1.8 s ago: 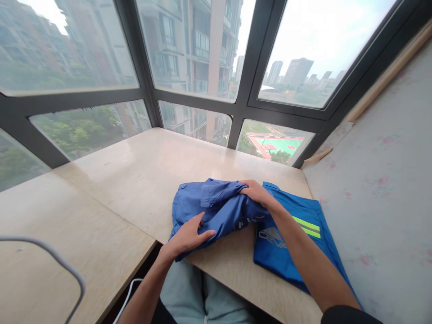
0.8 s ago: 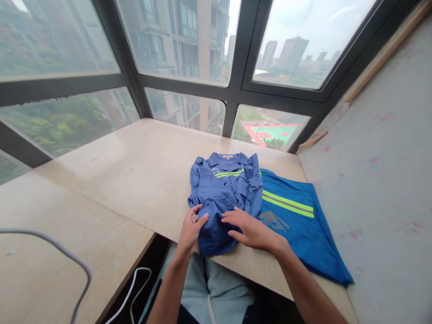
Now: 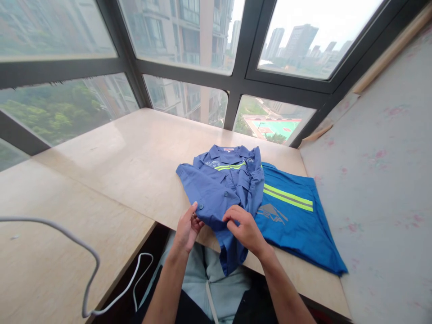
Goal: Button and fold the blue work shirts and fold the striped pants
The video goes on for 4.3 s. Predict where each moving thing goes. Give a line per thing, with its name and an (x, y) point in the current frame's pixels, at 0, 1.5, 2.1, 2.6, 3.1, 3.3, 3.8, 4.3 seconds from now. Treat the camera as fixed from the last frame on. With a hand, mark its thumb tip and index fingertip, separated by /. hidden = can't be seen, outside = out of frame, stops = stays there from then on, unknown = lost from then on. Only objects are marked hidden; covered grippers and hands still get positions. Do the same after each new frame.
blue work shirt with reflective stripes: (221, 193) (228, 186) (229, 189) (227, 190) stops
left hand: (199, 204)/(201, 207) (226, 211)/(225, 216) (235, 215)/(229, 215) (221, 211)/(222, 219) (220, 211)/(220, 223) (223, 208)/(221, 219) (224, 210)/(220, 222) (229, 213)/(228, 227)
right hand: (230, 221)/(222, 224) (237, 207)/(230, 203) (238, 205)/(234, 211) (231, 204)/(227, 206) (227, 205)/(224, 208) (230, 205)/(228, 202) (231, 211)/(226, 205) (234, 210)/(228, 209)

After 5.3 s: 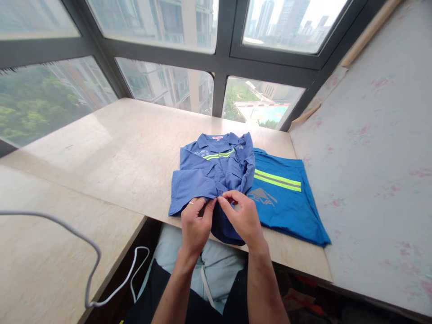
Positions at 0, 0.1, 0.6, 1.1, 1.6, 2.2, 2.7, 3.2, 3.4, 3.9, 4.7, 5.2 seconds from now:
blue work shirt with reflective stripes: (216, 178) (216, 178) (215, 179) (216, 180) (216, 181) (214, 182) (214, 182) (212, 182) (212, 183) (210, 183) (213, 193) (213, 191)
left hand: (213, 201)/(213, 210) (213, 201)/(214, 210) (217, 203)/(218, 210) (213, 201)/(215, 206) (216, 203)/(217, 212) (205, 208)/(207, 216) (202, 205)/(204, 204) (204, 203)/(205, 199) (208, 204)/(206, 200) (206, 204)/(208, 199) (174, 217)/(175, 225) (211, 210)/(214, 198)
right hand: (221, 198)/(219, 201) (222, 199)/(219, 200) (224, 202)/(218, 203) (224, 204)/(224, 216) (222, 202)/(221, 209) (213, 204)/(214, 211) (209, 204)/(211, 209) (209, 202)/(207, 202) (211, 201)/(206, 202) (209, 198)/(207, 203) (254, 188)/(255, 196) (227, 217)/(232, 224)

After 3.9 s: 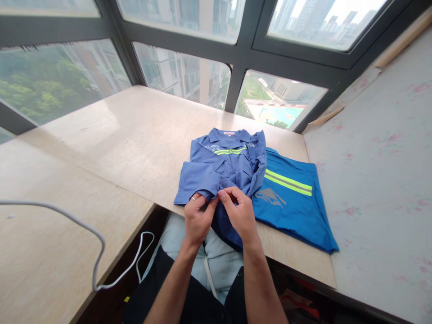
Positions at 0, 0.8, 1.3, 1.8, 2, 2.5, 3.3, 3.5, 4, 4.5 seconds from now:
blue work shirt with reflective stripes: (223, 177) (225, 187) stops
left hand: (217, 198)/(219, 193) (184, 207)/(185, 215) (220, 204)/(225, 193) (220, 200)/(223, 195) (228, 203)/(233, 198) (232, 200)/(236, 199) (231, 202)/(239, 200) (232, 203)/(240, 201) (231, 201)/(240, 202) (229, 201)/(233, 198)
right hand: (222, 192)/(219, 197) (268, 187)/(267, 195) (240, 213)/(244, 220) (257, 207)/(256, 204) (255, 206)/(249, 187) (239, 196)/(239, 199) (240, 199)/(236, 203) (241, 199)/(238, 205) (238, 196)/(236, 203) (233, 195)/(231, 202)

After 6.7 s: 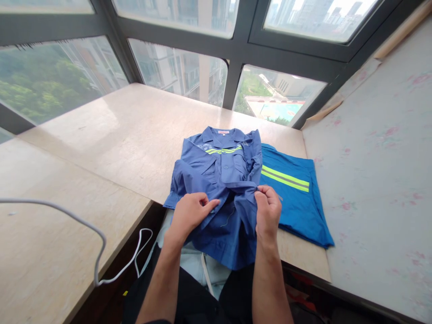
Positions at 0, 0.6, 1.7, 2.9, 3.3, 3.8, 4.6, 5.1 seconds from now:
blue work shirt with reflective stripes: (219, 188) (219, 181) (218, 184) (215, 180) (215, 180) (217, 181) stops
left hand: (217, 201)/(206, 212) (222, 195)/(228, 192) (226, 196)/(229, 191) (221, 189)/(226, 184) (222, 191)/(225, 184) (223, 194)/(227, 187) (217, 194)/(228, 189) (222, 194)/(229, 190)
right hand: (256, 191)/(253, 192) (238, 205)/(242, 216) (235, 191)/(231, 190) (228, 193)/(222, 190) (225, 195)/(221, 193) (230, 194)/(226, 194) (229, 195)/(227, 197) (232, 190)/(230, 190)

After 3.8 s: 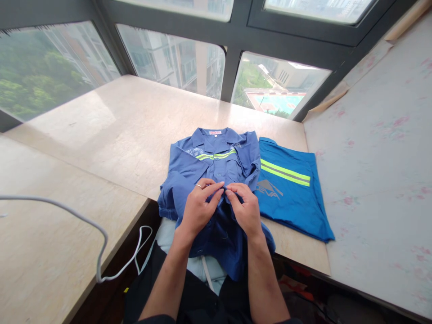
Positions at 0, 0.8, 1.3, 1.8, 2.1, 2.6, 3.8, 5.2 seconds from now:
blue work shirt with reflective stripes: (215, 178) (215, 180) (215, 181) (216, 191) (216, 191) (216, 192) (210, 202) (215, 204)
left hand: (221, 191)/(225, 183) (215, 191)/(227, 186) (220, 191)/(227, 187) (190, 187)/(200, 184) (212, 190)/(214, 180) (212, 180)/(213, 177) (204, 184)/(205, 179) (211, 186)/(216, 178)
right hand: (229, 191)/(224, 191) (228, 192)/(225, 194) (231, 187)/(229, 187) (243, 188)/(243, 190) (226, 206)/(224, 208) (237, 202)/(237, 202) (211, 188)/(208, 185) (218, 183)/(211, 184)

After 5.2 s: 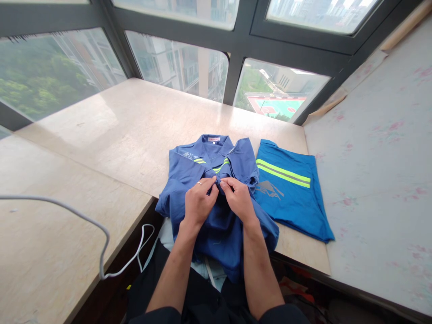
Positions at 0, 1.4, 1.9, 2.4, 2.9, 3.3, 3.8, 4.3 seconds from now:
blue work shirt with reflective stripes: (218, 202) (210, 199) (210, 201) (208, 200) (211, 203) (211, 210) (214, 212) (218, 212)
left hand: (214, 185)/(219, 178) (206, 180)/(207, 177) (193, 179)/(197, 177) (192, 182)/(186, 176) (202, 172)/(207, 167) (203, 177)/(205, 174) (211, 183)/(215, 180) (215, 184)/(220, 181)
right hand: (222, 182)/(215, 183) (210, 177)/(207, 179) (224, 171)/(221, 177) (235, 171)/(232, 172) (242, 175)/(236, 177) (234, 181)/(236, 170) (219, 177)/(215, 176) (223, 178)/(223, 179)

